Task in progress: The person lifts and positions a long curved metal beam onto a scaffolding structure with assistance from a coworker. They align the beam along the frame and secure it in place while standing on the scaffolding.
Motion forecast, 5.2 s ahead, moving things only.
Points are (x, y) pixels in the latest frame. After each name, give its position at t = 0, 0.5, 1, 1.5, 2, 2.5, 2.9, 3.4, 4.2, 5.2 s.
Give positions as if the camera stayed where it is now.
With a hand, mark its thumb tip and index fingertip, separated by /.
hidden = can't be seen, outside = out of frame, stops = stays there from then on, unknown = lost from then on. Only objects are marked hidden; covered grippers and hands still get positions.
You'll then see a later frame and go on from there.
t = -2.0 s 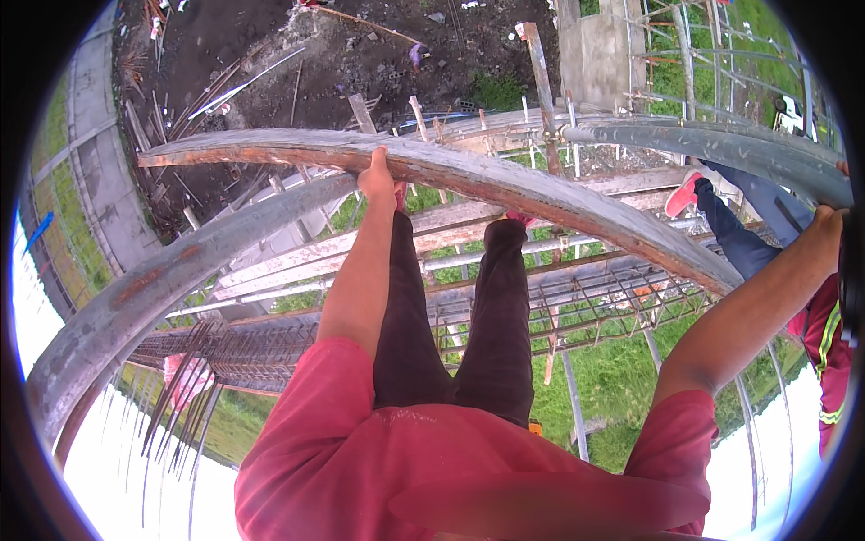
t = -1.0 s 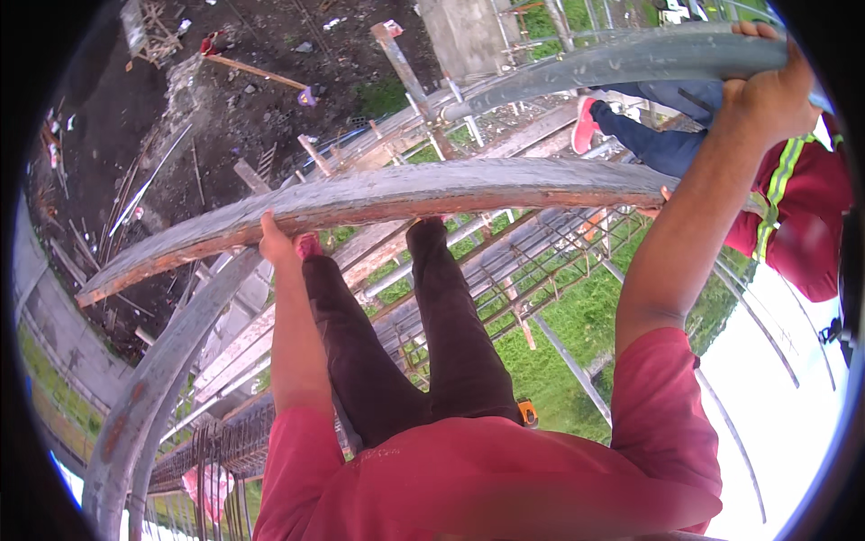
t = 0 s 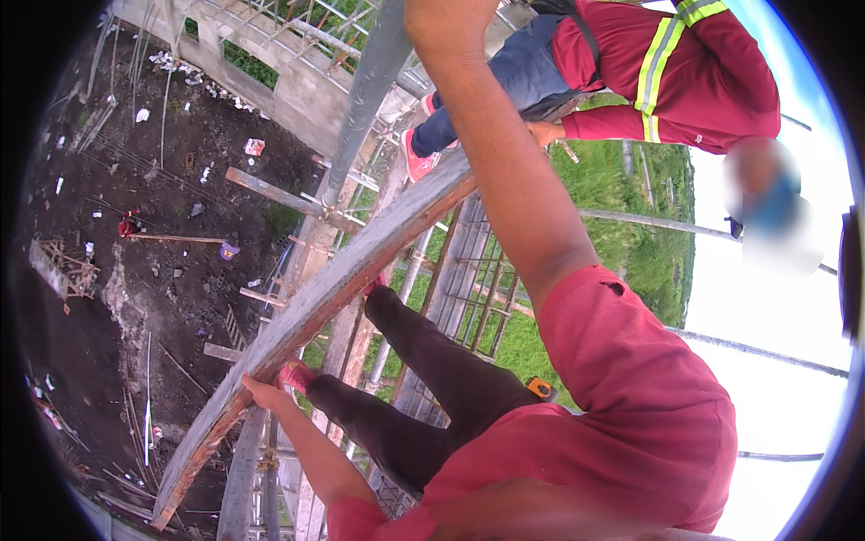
long wooden formwork panel: (345, 273) (336, 288) (318, 304) (308, 316) (315, 298) (317, 303) (316, 297) (318, 299) (436, 214) (453, 184)
left hand: (240, 372)/(254, 371) (241, 372)/(255, 371) (249, 365)/(264, 368) (299, 317)/(308, 324) (373, 257)/(368, 269) (284, 349)/(302, 343) (237, 372)/(245, 370) (240, 375)/(249, 370) (373, 245)/(386, 241) (368, 213)/(374, 220)
right hand: outside outside outside outside outside outside outside outside outside (351, 342)/(353, 336)

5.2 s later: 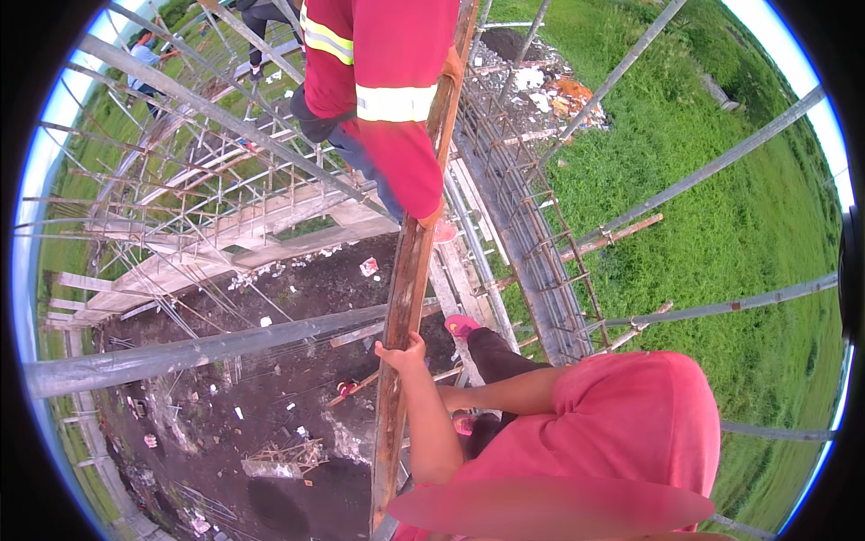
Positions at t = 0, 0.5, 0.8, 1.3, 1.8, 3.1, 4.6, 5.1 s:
long wooden formwork panel: (412, 264) (371, 376) (345, 431) (322, 486) (321, 498) (351, 349) (348, 335) (331, 359)
left hand: (372, 341)/(387, 333) (381, 328)/(401, 318) (376, 489)/(397, 468) outside outside outside outside outside
right hand: (425, 410)/(431, 402) (360, 405)/(366, 399) (334, 362)/(340, 354) (304, 343)/(311, 327) (286, 345)/(295, 333) (303, 355)/(317, 370) (293, 351)/(301, 349) (267, 327)/(277, 333)

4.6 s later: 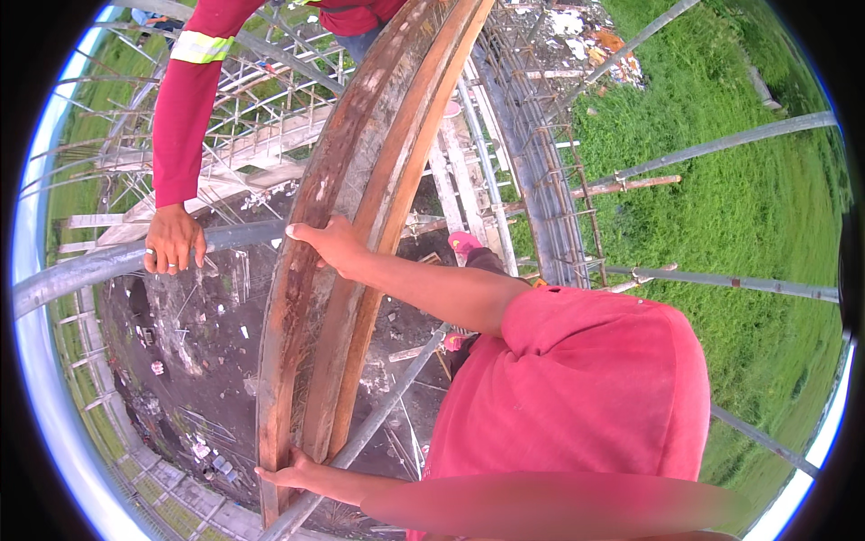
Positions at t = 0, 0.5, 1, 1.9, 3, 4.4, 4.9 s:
long wooden formwork panel: (345, 223) (324, 239) (321, 262) (326, 247) (371, 231) (398, 228) (404, 221)
left hand: (251, 466)/(256, 457) (239, 500)/(238, 474) (344, 433)/(353, 396) unknown
right hand: (290, 229)/(299, 232) (268, 201)/(277, 210) (287, 214)/(298, 221) (290, 219)/(301, 228) (349, 262)/(352, 265) (374, 279)/(379, 285) (370, 282)/(377, 286)

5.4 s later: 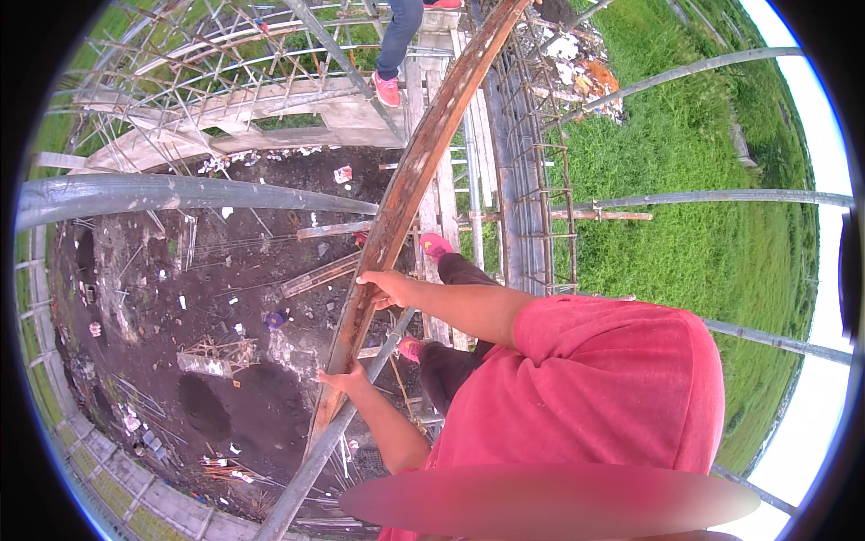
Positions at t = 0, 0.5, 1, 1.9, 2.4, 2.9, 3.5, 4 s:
long wooden formwork panel: (403, 200) (406, 196) (409, 190) (422, 162) (416, 151) (412, 169) (396, 234) (384, 258)
left hand: (314, 372)/(327, 361) (315, 370)/(329, 361) (317, 370)/(330, 358) (316, 364)/(328, 351) (315, 345)/(331, 334) (353, 356)/(365, 331) (333, 379)/(351, 361) (333, 377)/(350, 352)
right hand: (357, 279)/(360, 284) (357, 279)/(360, 284) (363, 281)/(364, 285) (359, 280)/(363, 283) (362, 247)/(366, 248) (425, 116)/(423, 121) (450, 129)/(441, 146) (357, 326)/(363, 333)

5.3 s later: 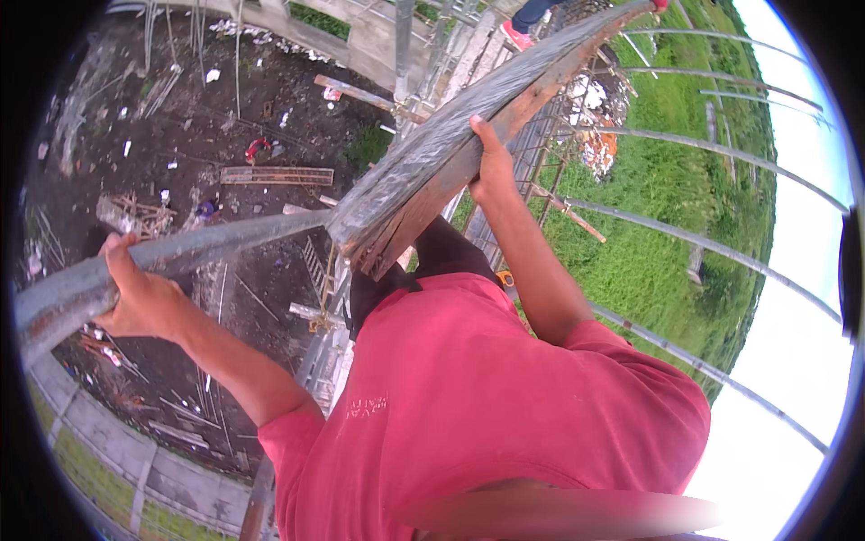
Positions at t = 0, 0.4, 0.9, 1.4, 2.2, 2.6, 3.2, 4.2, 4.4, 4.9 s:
long wooden formwork panel: (473, 122) (500, 155) (505, 184) (517, 230) (564, 239) (568, 233) (565, 238) (600, 212) (616, 214) (612, 241)
left hand: (116, 238)/(114, 242) (102, 244)/(93, 259) (84, 229)/(70, 253) (75, 223)/(58, 249) (62, 228)/(64, 229) (70, 238)/(72, 242) (91, 200)/(90, 211) (496, 154)/(480, 137) (491, 156)/(475, 146) (470, 174)/(461, 172)
right hand: (475, 119)/(465, 123) (468, 170)/(466, 174) (476, 205)/(479, 212) (506, 242)/(506, 245) (550, 291)/(555, 287) (551, 296)/(561, 293) (543, 297)/(552, 293) (571, 309)/(576, 302) (593, 315)/(594, 308) (596, 318)/(597, 313)

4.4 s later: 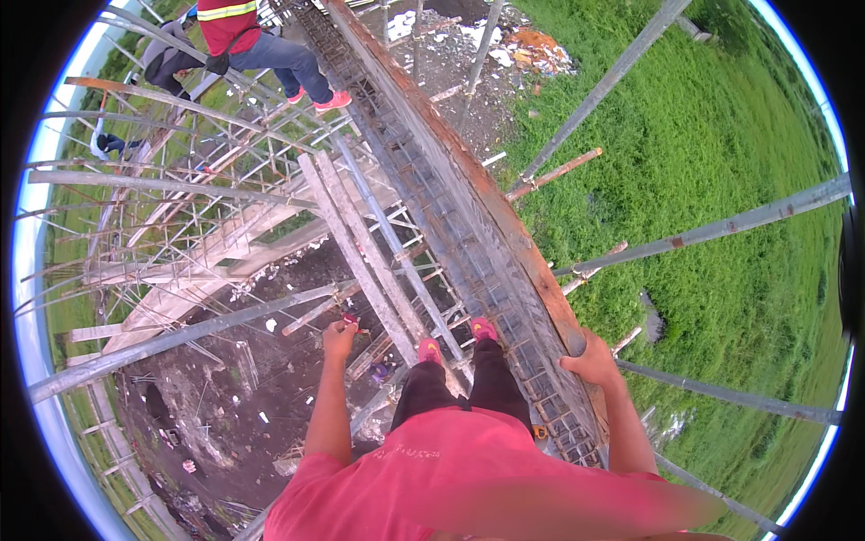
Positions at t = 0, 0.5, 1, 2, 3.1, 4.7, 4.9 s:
long wooden formwork panel: (487, 223) (537, 226) (540, 226) (583, 278) (524, 264) (505, 225) (503, 223)
left hand: (354, 326)/(345, 326) (372, 338)/(368, 341) (383, 325)/(376, 325) (443, 252)/(444, 257) (445, 243)/(443, 260) (448, 255)/(443, 265) (454, 253)/(445, 265)
right hand: (562, 364)/(577, 332) (595, 334)/(604, 310) (599, 322)/(606, 300) (631, 351)/(641, 324) (541, 309)/(550, 293) (560, 318)/(566, 301) (562, 316)/(568, 299)

